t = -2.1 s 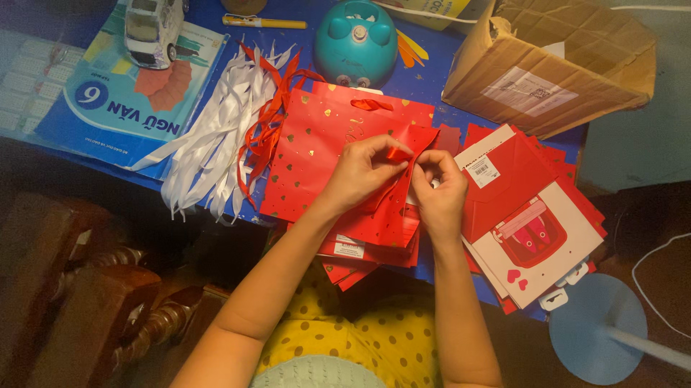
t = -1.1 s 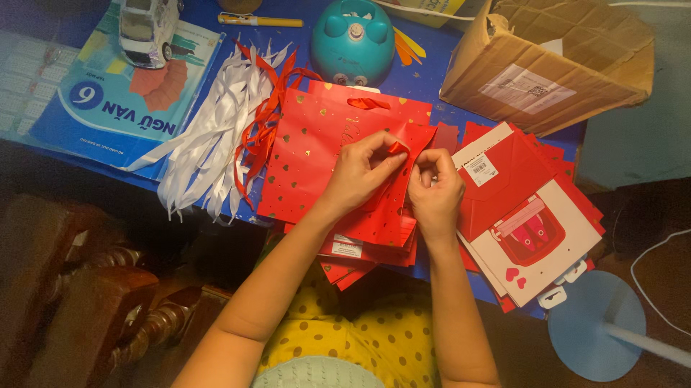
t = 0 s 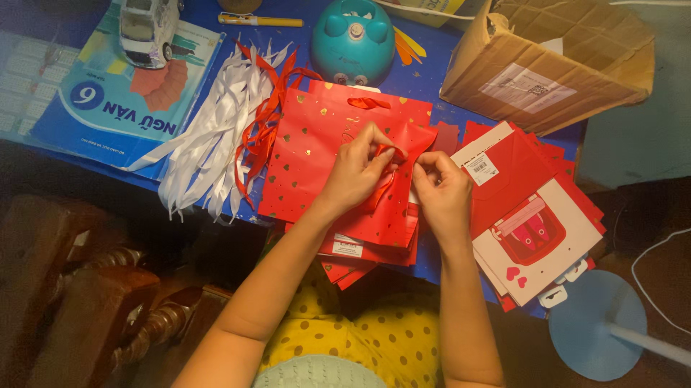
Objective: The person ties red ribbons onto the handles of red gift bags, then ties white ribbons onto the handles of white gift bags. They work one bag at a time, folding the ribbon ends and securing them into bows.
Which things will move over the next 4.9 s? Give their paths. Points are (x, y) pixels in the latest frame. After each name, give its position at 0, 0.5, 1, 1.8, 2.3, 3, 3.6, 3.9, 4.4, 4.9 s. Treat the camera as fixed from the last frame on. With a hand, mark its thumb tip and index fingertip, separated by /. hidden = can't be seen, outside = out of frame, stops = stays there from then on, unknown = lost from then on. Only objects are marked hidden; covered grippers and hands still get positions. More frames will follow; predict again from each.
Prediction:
red gift bag with gold hearts: (369, 205) (363, 188) (386, 151) (544, 186) (518, 227) (521, 210) stops
red satin ribbon: (387, 170) (391, 172) (339, 155) (513, 216) (517, 233) (458, 191) (279, 87) (281, 117) (286, 125) hidden
red gift bag with gold hearts: (362, 112) (362, 112) (362, 112) (362, 112) (362, 112) (362, 112) (362, 112) (362, 112) (366, 170) (358, 167)
left hand: (390, 149)/(386, 149) (394, 138)/(390, 135) (345, 134)/(343, 132) (504, 218)/(511, 211) (516, 239)/(517, 226) (405, 211)/(412, 216) (256, 119)/(266, 123) (275, 131)/(269, 116) (354, 173)/(356, 159) (367, 196)/(371, 176)
right hand: (415, 165)/(416, 164) (417, 168)/(418, 173) (458, 154)/(455, 159) (638, 238)/(618, 248) (604, 272)/(612, 261) (510, 180)/(510, 179) (335, 60)/(333, 30) (373, 89)/(368, 56) (438, 139)/(438, 113) (429, 120)/(429, 111)

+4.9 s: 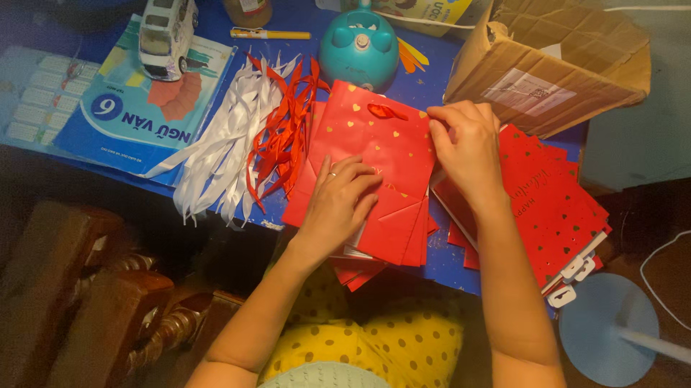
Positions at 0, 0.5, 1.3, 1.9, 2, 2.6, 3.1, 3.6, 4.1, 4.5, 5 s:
red gift bag with gold hearts: (365, 170) (345, 180) (351, 169) (356, 169) (356, 169) (355, 169) (356, 168) (356, 169) (355, 169) (348, 166) (365, 172)
red satin ribbon: (385, 112) (414, 172) (421, 180) (411, 149) (406, 148) (395, 139) (391, 139) (391, 139) (392, 136) (396, 117) (413, 154)
left hand: (374, 199)/(377, 179) (415, 192)/(401, 175) (408, 170)/(416, 175) (417, 203)/(412, 187) (410, 199)/(403, 191) (401, 196)/(398, 190) (397, 198)/(395, 190) (399, 200)/(394, 194) (392, 176)/(391, 170) (405, 152)/(409, 108) (416, 164)/(417, 162)
right hand: (433, 124)/(433, 115) (417, 231)/(426, 233) (399, 200)/(411, 179) (437, 184)/(435, 162) (433, 188)/(422, 177) (418, 207)/(415, 196) (410, 204)/(413, 195) (415, 204)/(416, 198) (418, 201)/(418, 189) (420, 194)/(420, 167) (430, 184)/(435, 157)

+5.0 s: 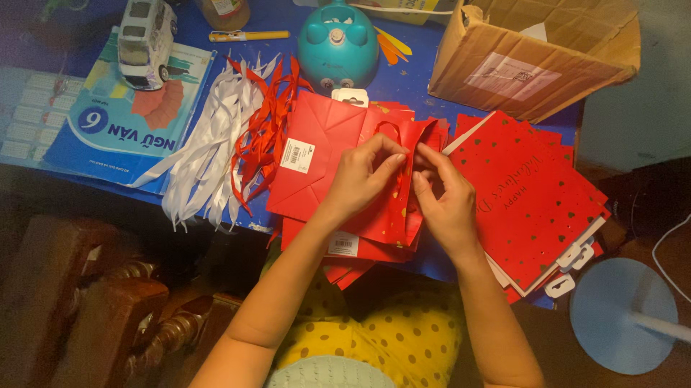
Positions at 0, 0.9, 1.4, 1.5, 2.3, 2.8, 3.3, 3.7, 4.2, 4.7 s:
red gift bag with gold hearts: (348, 167) (348, 167) (348, 166) (348, 166) (360, 173) (347, 141) (342, 152) (346, 155) stops
red satin ribbon: (395, 145) (395, 148) (397, 153) (397, 153) (389, 145) (405, 211) (343, 135) (351, 126) (370, 180) (369, 144)
red satin ribbon: hidden hidden hidden hidden hidden (429, 154) (408, 161) (415, 160) (395, 153) (392, 155)
left hand: (400, 156)/(402, 154) (405, 163)/(406, 155) (401, 160)/(400, 158) (402, 160)/(401, 158) (392, 153)/(399, 158) (385, 192)/(396, 158) (419, 174)/(393, 161) (416, 172)/(405, 173) (372, 149)/(392, 137) (401, 197)/(384, 180)
right hand: (415, 176)/(419, 148) (417, 166)/(417, 159) (420, 168)/(418, 162) (421, 168)/(418, 162) (436, 170)/(431, 171) (429, 198)/(421, 188) (422, 198)/(417, 196) (419, 179)/(416, 181) (410, 177)/(418, 186) (417, 174)/(416, 180)

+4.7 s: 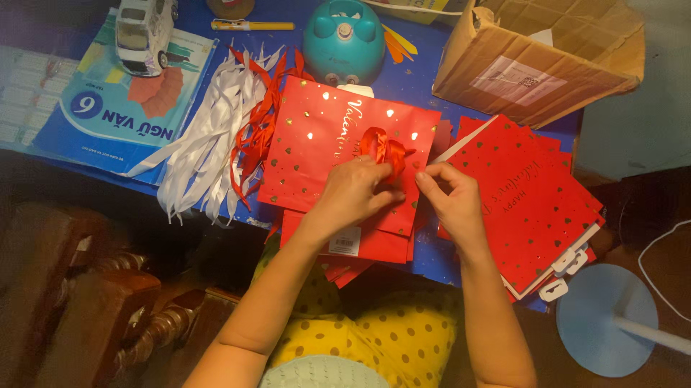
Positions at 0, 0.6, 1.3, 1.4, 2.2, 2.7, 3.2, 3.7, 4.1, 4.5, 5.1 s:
red satin ribbon: (373, 143) (369, 142) (367, 143) (367, 144) (363, 148) (366, 150) (357, 131) (359, 129) (362, 131) (365, 133) (360, 131)
red satin ribbon: (395, 155) (382, 146) (382, 144) (382, 145) (379, 144) (382, 144) (384, 163) (379, 141) (382, 142) (390, 148) (381, 150)
left hand: (403, 197)/(386, 180) (391, 187)/(384, 182) (389, 190)/(385, 186) (389, 189)/(384, 185) (384, 188)/(377, 185) (389, 196)/(388, 181) (372, 145)/(377, 149) (387, 153)/(385, 134) (396, 158)/(391, 138) (398, 163)/(397, 147) (398, 160)/(392, 149)
right hand: (419, 175)/(418, 181) (410, 195)/(408, 186) (408, 189)/(409, 186) (409, 188)/(410, 187) (407, 195)/(409, 191) (406, 192)/(403, 187) (412, 176)/(406, 177) (397, 192)/(395, 177) (413, 162)/(414, 144) (419, 152)/(418, 147) (428, 156)/(429, 154)

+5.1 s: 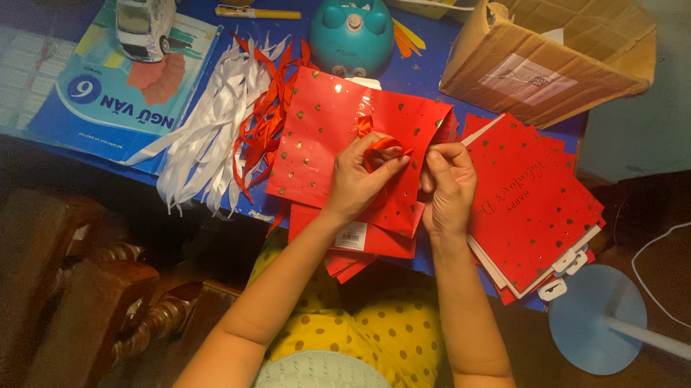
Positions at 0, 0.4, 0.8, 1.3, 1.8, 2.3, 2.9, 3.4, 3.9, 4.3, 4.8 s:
red satin ribbon: (366, 127) (366, 131) (361, 129) (362, 133) (379, 147) (410, 189) (399, 189) (356, 178) (263, 156) (265, 107) (264, 127)
red satin ribbon: (387, 147) (385, 148) (391, 138) (393, 151) (400, 148) (421, 194) (403, 192) (360, 184) (267, 161) (270, 110) (267, 130)
left hand: (404, 158)/(398, 146) (399, 156)/(395, 147) (379, 136)/(384, 127) (385, 154)/(393, 143) (400, 188)/(407, 179) (405, 227)/(414, 227) (382, 167)/(411, 165) (316, 126)/(338, 149) outside outside (398, 186)/(389, 125)
right hand: (433, 154)/(435, 152) (427, 152)/(426, 150) (464, 146)/(464, 138) (423, 159)/(414, 146) (425, 158)/(411, 144) (429, 160)/(412, 139) (401, 202)/(384, 202) (387, 228)/(355, 223) (292, 248)/(255, 226) (259, 243)/(241, 214) (432, 149)/(442, 122)

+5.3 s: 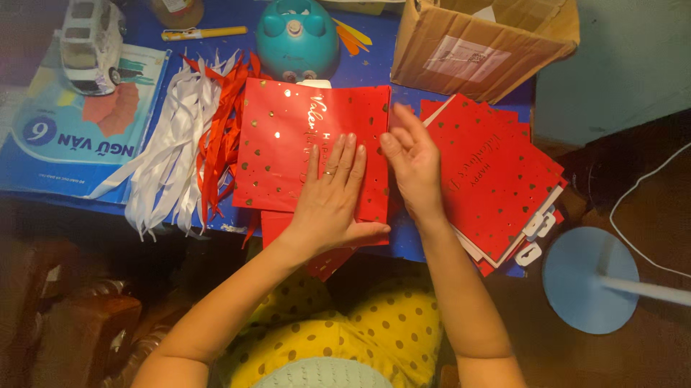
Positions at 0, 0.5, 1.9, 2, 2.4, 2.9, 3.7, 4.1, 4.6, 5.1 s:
red gift bag with gold hearts: (313, 149) (435, 113) (481, 172) stops
red gift bag with gold hearts: (279, 224) (279, 224) (312, 162) (305, 161) (291, 157) (264, 165) (283, 160) stops
red satin ribbon: hidden (313, 111) (313, 111) (314, 106) (317, 104) (331, 143) (353, 151) (332, 129) (333, 141) (325, 141)
left hand: (384, 229)/(356, 147) (416, 233)/(421, 160) (373, 250)/(381, 188) (363, 253)/(375, 197) (347, 270)/(358, 215) (336, 180)/(324, 158) (362, 173)/(354, 173) (322, 148)/(322, 132) (353, 179)/(343, 174) (345, 182)/(342, 167)
right hand: (387, 140)/(395, 111) (514, 145)/(509, 129) (374, 157)/(369, 132) (370, 143)/(368, 118) (351, 123)/(356, 96) (372, 184)/(383, 187) (348, 186)/(351, 163) (355, 187)/(351, 154) (376, 177)/(362, 168) (359, 183)/(358, 176)

